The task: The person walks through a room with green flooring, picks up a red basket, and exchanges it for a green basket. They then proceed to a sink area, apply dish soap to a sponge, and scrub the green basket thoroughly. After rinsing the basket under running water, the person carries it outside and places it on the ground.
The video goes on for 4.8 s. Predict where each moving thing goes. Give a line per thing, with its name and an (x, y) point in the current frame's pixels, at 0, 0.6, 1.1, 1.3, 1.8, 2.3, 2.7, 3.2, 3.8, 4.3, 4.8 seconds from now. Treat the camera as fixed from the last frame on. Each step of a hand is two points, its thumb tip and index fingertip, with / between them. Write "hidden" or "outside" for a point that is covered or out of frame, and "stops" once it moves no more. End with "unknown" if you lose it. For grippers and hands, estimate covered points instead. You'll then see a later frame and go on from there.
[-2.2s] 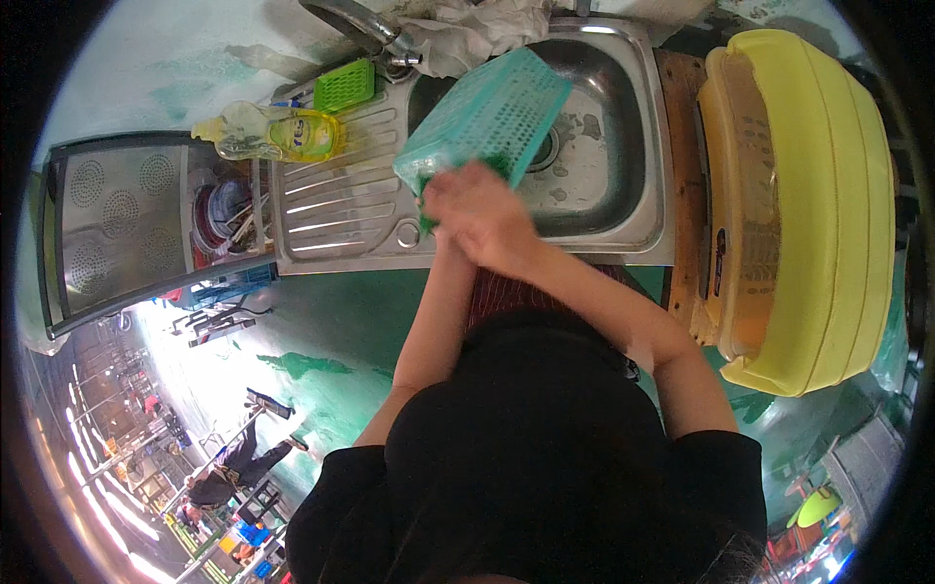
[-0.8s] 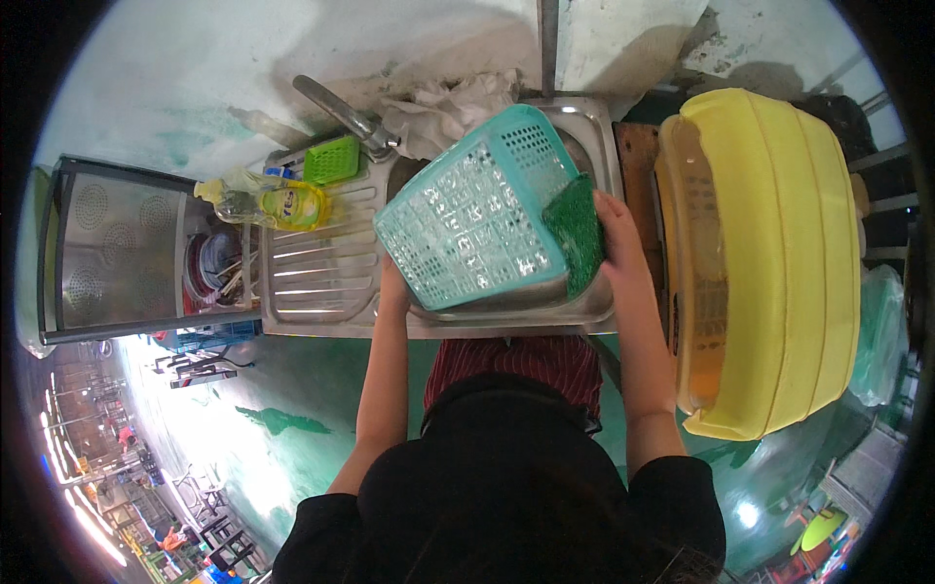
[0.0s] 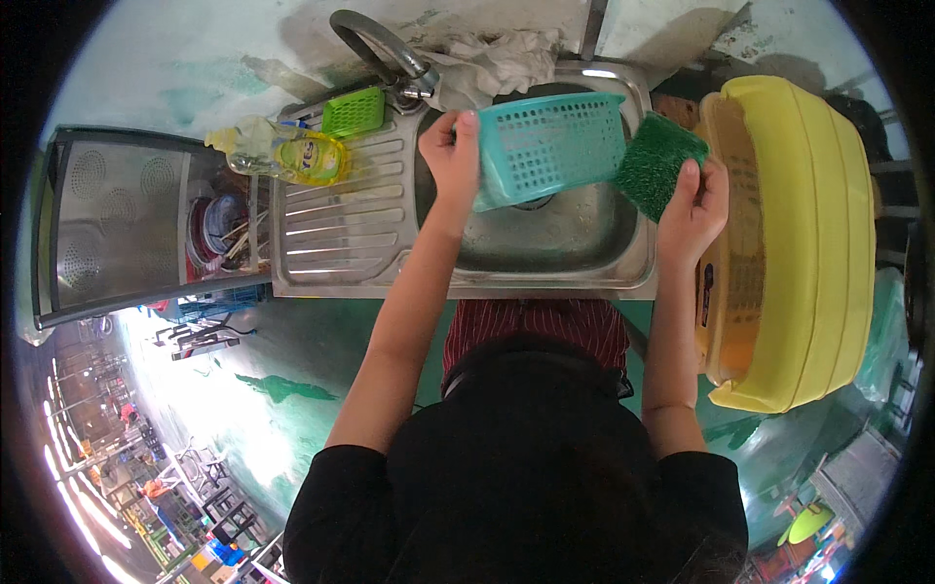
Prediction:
teal perforated plastic basket: (548, 146) (540, 173) (555, 165) (523, 176) (552, 166) (557, 251) (549, 246) (548, 252) (561, 257) (562, 246) (542, 215)
dark green scouring sponge: (659, 166) (587, 162) (531, 161) (535, 165) (547, 175) (595, 233) (562, 203) (516, 166) (511, 186) (573, 227) (540, 171)
left hand: (474, 119)/(473, 139) (490, 125)/(491, 163) (474, 131)/(473, 172) (469, 127)/(470, 169) (468, 131)/(468, 167) (526, 208)/(507, 217) (527, 194)/(511, 208) (530, 244)/(513, 241) (518, 221)/(505, 226) (528, 210)/(510, 212) (503, 196)/(480, 205)
right hand: (674, 159)/(678, 154) (580, 142)/(585, 149) (534, 158)/(541, 161) (548, 150)/(554, 154) (539, 176)/(547, 177) (572, 215)/(574, 210) (554, 264)/(543, 256) (524, 149)/(513, 155) (492, 158)/(496, 164) (560, 214)/(565, 211) (527, 148)/(513, 152)

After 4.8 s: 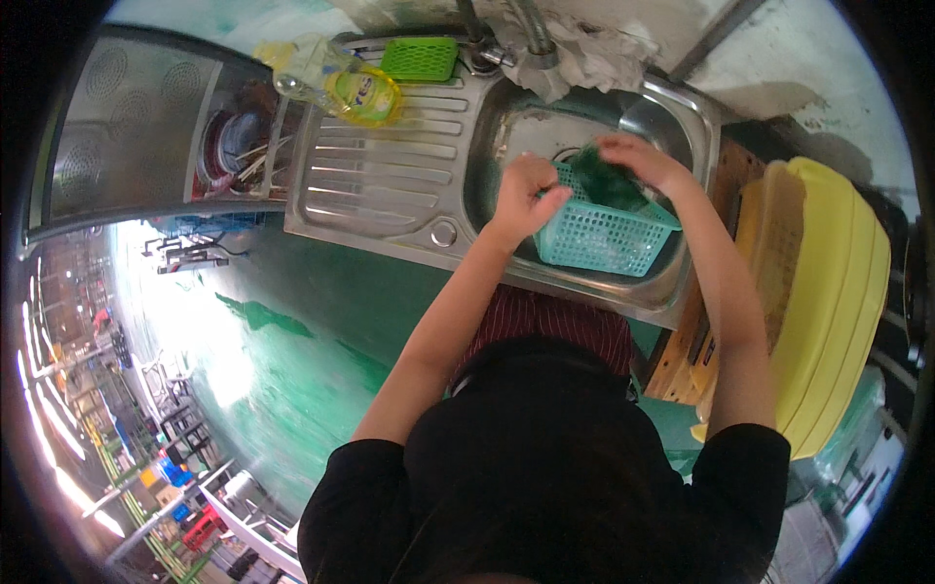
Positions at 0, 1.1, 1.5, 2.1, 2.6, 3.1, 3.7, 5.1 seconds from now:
teal perforated plastic basket: (603, 226) (569, 189) (601, 142) (567, 147) (581, 162) (582, 183) (582, 184) (591, 213)
dark green scouring sponge: (606, 178) (524, 96) (607, 67) (513, 75) (531, 74) (522, 88) (528, 99) (561, 124)
left hand: (572, 197)/(543, 196) (559, 186)/(537, 153) (595, 108)/(574, 91) (537, 125)/(526, 116) (555, 151)/(543, 144) (555, 175)/(544, 163) (554, 178)/(543, 168) (534, 106)/(551, 112)
right hand: (602, 153)/(583, 150) (514, 100)/(513, 76) (586, 58)/(598, 60) (507, 81)/(501, 55) (531, 104)/(526, 74) (509, 97)/(529, 77) (522, 100)/(527, 83) (557, 101)/(561, 116)

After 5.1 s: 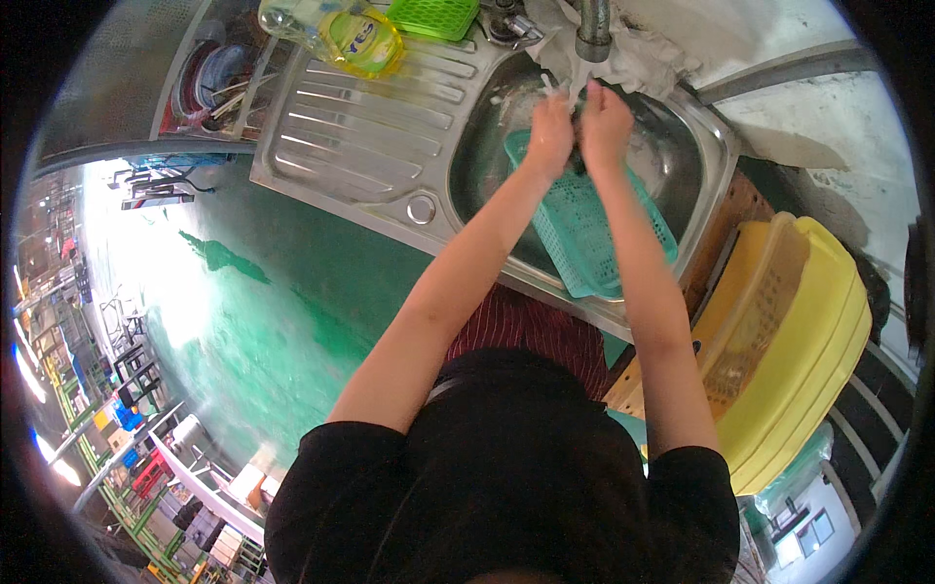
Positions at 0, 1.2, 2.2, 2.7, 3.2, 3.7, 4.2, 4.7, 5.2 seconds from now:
teal perforated plastic basket: (589, 219) (589, 219) (589, 219) (589, 219) (589, 219) (589, 219) (589, 219) (589, 219) (592, 200)
dark green scouring sponge: (576, 111) (558, 97) (595, 88) (610, 189) (557, 74) (514, 49) (473, 30) (436, 16) (434, 10)
left hand: (550, 84)/(566, 94) (530, 91)/(555, 104) (564, 84)/(591, 91) (616, 137)/(620, 158) (535, 71)/(560, 75) (628, 120)/(631, 136) (568, 138)/(578, 165) (410, 15)/(420, 11) (431, 7)/(419, 22)
right hand: (580, 87)/(578, 104) (554, 97)/(566, 103) (571, 76)/(595, 91) (630, 133)/(620, 147) (536, 72)/(565, 71) (640, 116)/(631, 131) (582, 120)/(575, 141) (540, 130)/(557, 120) (559, 249)/(571, 233)

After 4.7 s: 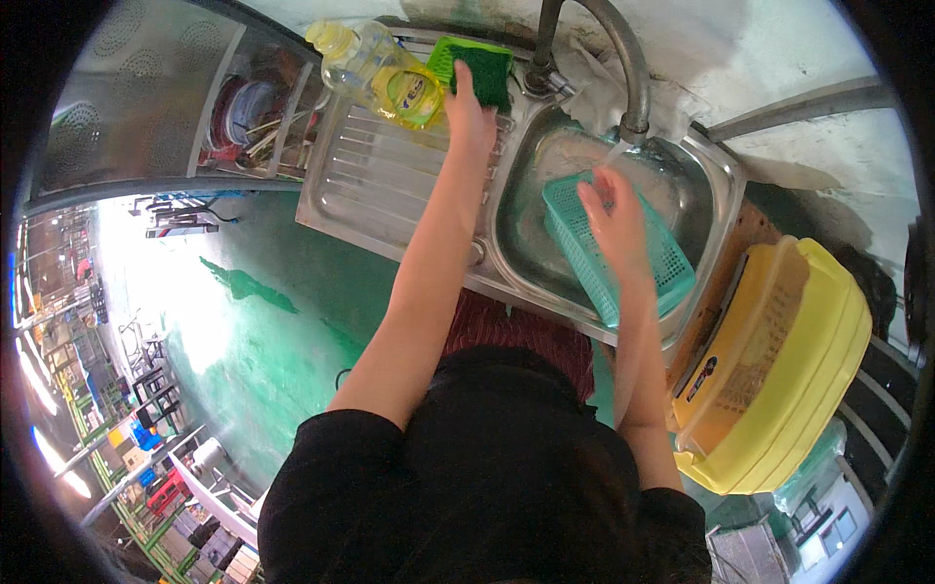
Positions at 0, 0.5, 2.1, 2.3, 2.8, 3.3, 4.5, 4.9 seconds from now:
teal perforated plastic basket: (617, 248) (619, 243) (593, 211) (613, 213) (612, 204) (628, 217) (618, 190) (599, 195)
dark green scouring sponge: (482, 76) (473, 63) (465, 65) (473, 72) (478, 72) (474, 64) (481, 77) (481, 77)
left hand: (456, 71)/(462, 65) (469, 60)/(456, 72) (495, 80)/(477, 70) (490, 97)/(464, 75) (498, 106)/(484, 83) (508, 82)/(476, 64) (555, 156)/(571, 168) (517, 178)/(546, 172)
right hand: (580, 190)/(593, 178) (592, 288)/(602, 274) (620, 255)/(619, 247) (650, 255)/(641, 250) (673, 253)/(654, 239) (680, 264)/(658, 248) (667, 210)/(653, 199) (658, 171)/(652, 161)

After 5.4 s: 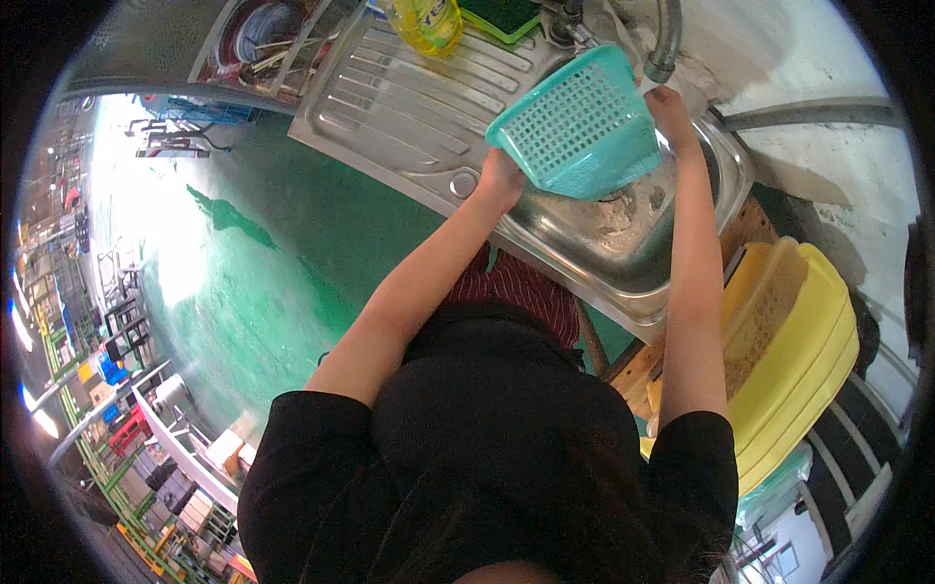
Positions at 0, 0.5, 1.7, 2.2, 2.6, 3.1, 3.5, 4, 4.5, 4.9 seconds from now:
teal perforated plastic basket: (579, 126) (595, 128) (641, 148) (593, 147) (585, 137) (604, 135) (603, 149) (582, 113) (615, 126) (609, 116)
left hand: (508, 129)/(531, 123) (506, 127)/(515, 115) (627, 103)/(592, 74) (520, 112)/(537, 116) (503, 149)/(497, 136) (540, 137)/(529, 120) (509, 115)/(513, 128) (471, 125)/(500, 124) (501, 138)/(511, 132) (508, 86)/(525, 79)
right hand: (636, 85)/(633, 85) (648, 98)/(640, 95) (683, 162)/(675, 153) (661, 128)/(653, 130) (626, 96)/(634, 93) (579, 107)/(599, 90) (684, 103)/(684, 89) (683, 84)/(668, 71) (696, 71)/(675, 74) (628, 55)/(637, 53)

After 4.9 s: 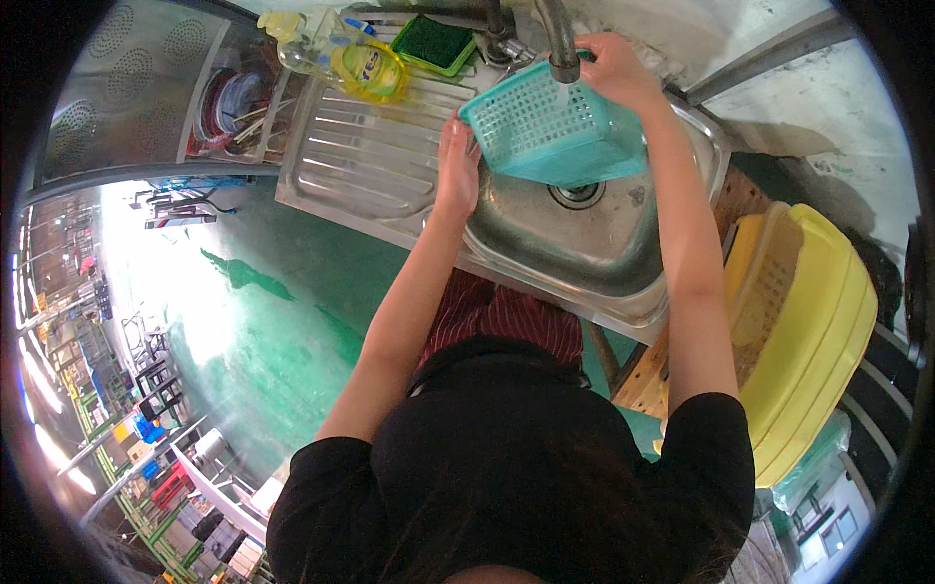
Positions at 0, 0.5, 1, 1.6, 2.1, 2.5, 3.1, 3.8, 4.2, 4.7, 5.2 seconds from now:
teal perforated plastic basket: (555, 126) (536, 144) (532, 130) (589, 141) (596, 155) (599, 164) (566, 151) (542, 140) (540, 142) (592, 150) (623, 154)
left hand: (450, 122)/(471, 109) (449, 135)/(472, 138) (419, 151)/(456, 139) (484, 147)/(505, 147) (496, 154)/(514, 160) (498, 154)/(516, 155) (458, 181)/(496, 172) (479, 180)/(500, 170) (496, 177)/(516, 176) (505, 165)/(523, 171) (532, 106)/(541, 113)
right hand: (556, 59)/(568, 53) (520, 68)/(521, 53) (634, 107)/(608, 108) (679, 139)/(659, 131) (686, 172)/(668, 163) (686, 169)/(665, 166) (575, 64)/(583, 71) (500, 71)/(503, 49) (511, 73)/(489, 45) (637, 121)/(614, 84) (708, 145)/(697, 148)

